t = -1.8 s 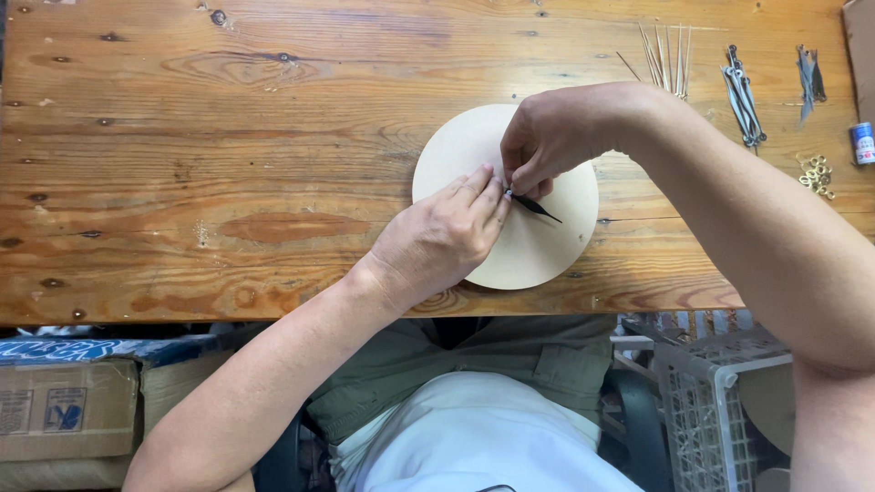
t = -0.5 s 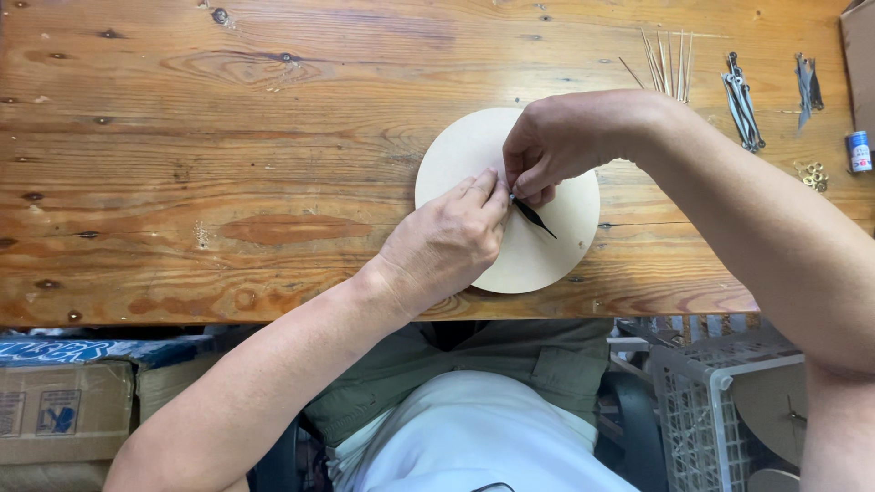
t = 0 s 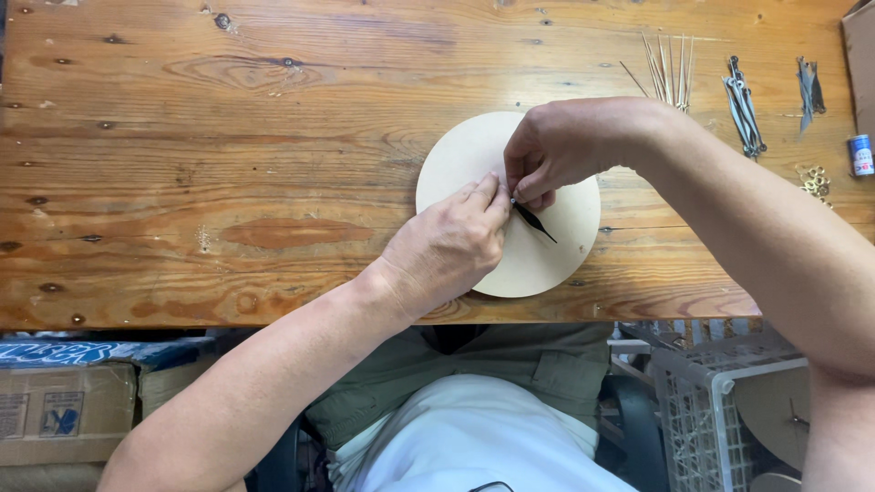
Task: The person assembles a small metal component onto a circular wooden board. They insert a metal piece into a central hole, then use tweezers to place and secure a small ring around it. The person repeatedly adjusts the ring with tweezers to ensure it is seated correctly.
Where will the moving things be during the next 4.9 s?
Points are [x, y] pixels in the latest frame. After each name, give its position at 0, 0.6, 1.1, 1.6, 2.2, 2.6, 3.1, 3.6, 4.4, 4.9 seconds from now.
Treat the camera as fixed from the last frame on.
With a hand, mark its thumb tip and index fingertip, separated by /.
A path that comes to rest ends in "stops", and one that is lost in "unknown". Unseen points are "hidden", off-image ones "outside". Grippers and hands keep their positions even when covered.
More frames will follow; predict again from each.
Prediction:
black clock hand: [532, 220] [531, 220] [528, 220] [523, 223] [512, 226] [509, 227] [506, 227] [507, 227] [501, 217] [504, 207]
left hand: [485, 224]/[497, 210] [484, 223]/[493, 210] [479, 214]/[497, 202] [478, 210]/[505, 195] [480, 209]/[506, 195] [486, 223]/[513, 202] [481, 222]/[513, 200] [486, 217]/[511, 200] [515, 219]/[499, 209] [502, 214]/[498, 204]

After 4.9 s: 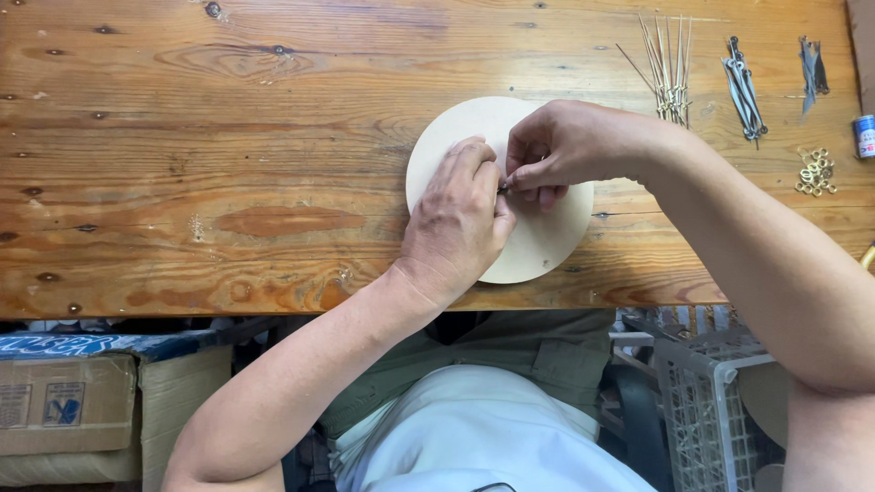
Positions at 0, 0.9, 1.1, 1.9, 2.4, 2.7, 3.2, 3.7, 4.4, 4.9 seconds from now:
black clock hand: [499, 193] [496, 194] [495, 196] hidden hidden hidden [487, 189] hidden hidden [474, 173]
left hand: [498, 201]/[493, 190] [500, 195]/[495, 192] [500, 195]/[496, 192] [496, 200]/[490, 201] [495, 198]/[488, 199] [495, 196]/[487, 198] [491, 195]/[487, 198] [490, 191]/[484, 192] [487, 185]/[486, 187] [500, 221]/[492, 195]

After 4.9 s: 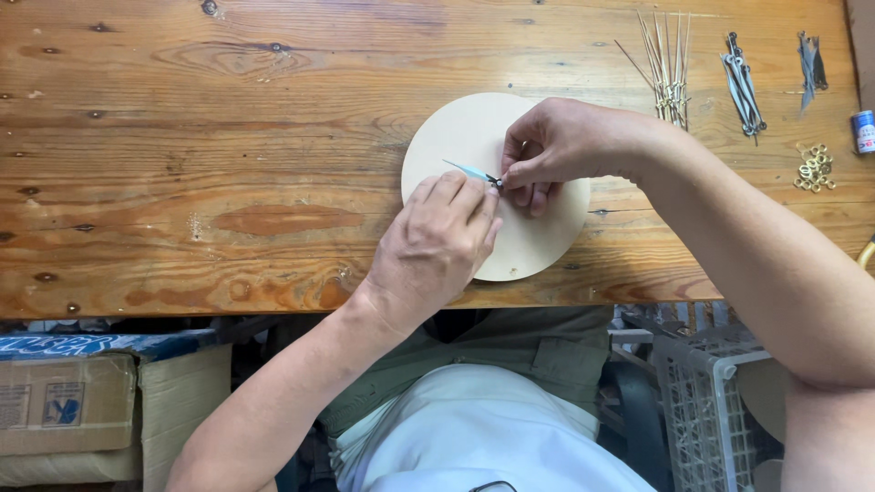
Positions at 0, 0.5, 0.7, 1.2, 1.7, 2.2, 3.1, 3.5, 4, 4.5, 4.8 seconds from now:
black clock hand: [473, 171] [474, 171] [475, 168] [474, 168] [475, 167] [476, 165] [480, 162] [483, 155] stops
left hand: [500, 218]/[491, 193] [500, 228]/[495, 192] [501, 226]/[494, 191] [499, 228]/[490, 190] [503, 222]/[486, 191] [481, 217]/[485, 212] [492, 225]/[486, 193] [485, 215]/[492, 184] stops
right hand: [499, 189]/[512, 194] [499, 189]/[514, 193] [500, 189]/[513, 193] [499, 187]/[511, 191] [505, 178]/[512, 186] [505, 179]/[513, 186] [520, 186]/[515, 189] [513, 180]/[514, 186] [503, 179]/[516, 187] stops

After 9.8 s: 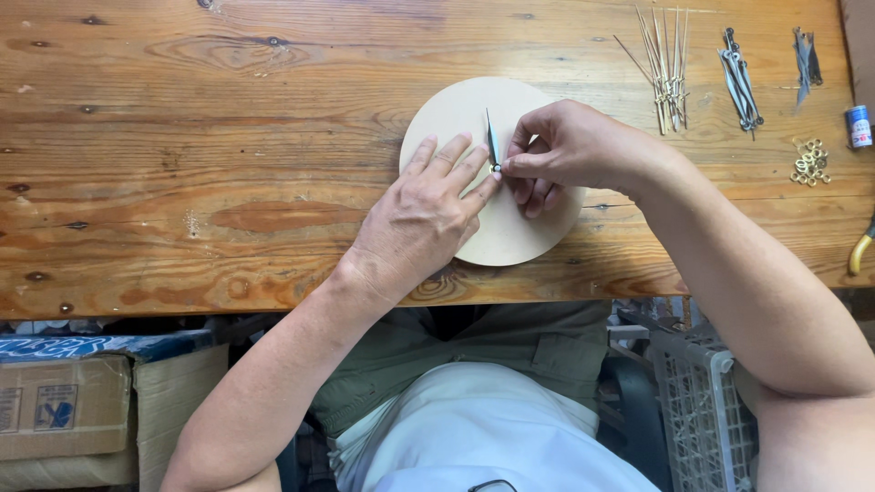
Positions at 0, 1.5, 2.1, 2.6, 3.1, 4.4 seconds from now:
round wooden clock board: [492, 171] [503, 168] [511, 183] [512, 184] [506, 182] [546, 217]
black clock hand: [492, 142] [499, 135] [506, 145] [511, 145] [506, 144] [549, 152]
left hand: [472, 209]/[494, 183] [494, 272]/[460, 126] [502, 287]/[462, 163] [486, 302]/[468, 169] [479, 286]/[466, 165] [426, 338]/[470, 172]
right hand: [499, 172]/[508, 179] [551, 139]/[559, 106] [576, 155]/[566, 132] [575, 164]/[585, 126] [573, 166]/[570, 133] [709, 257]/[674, 160]

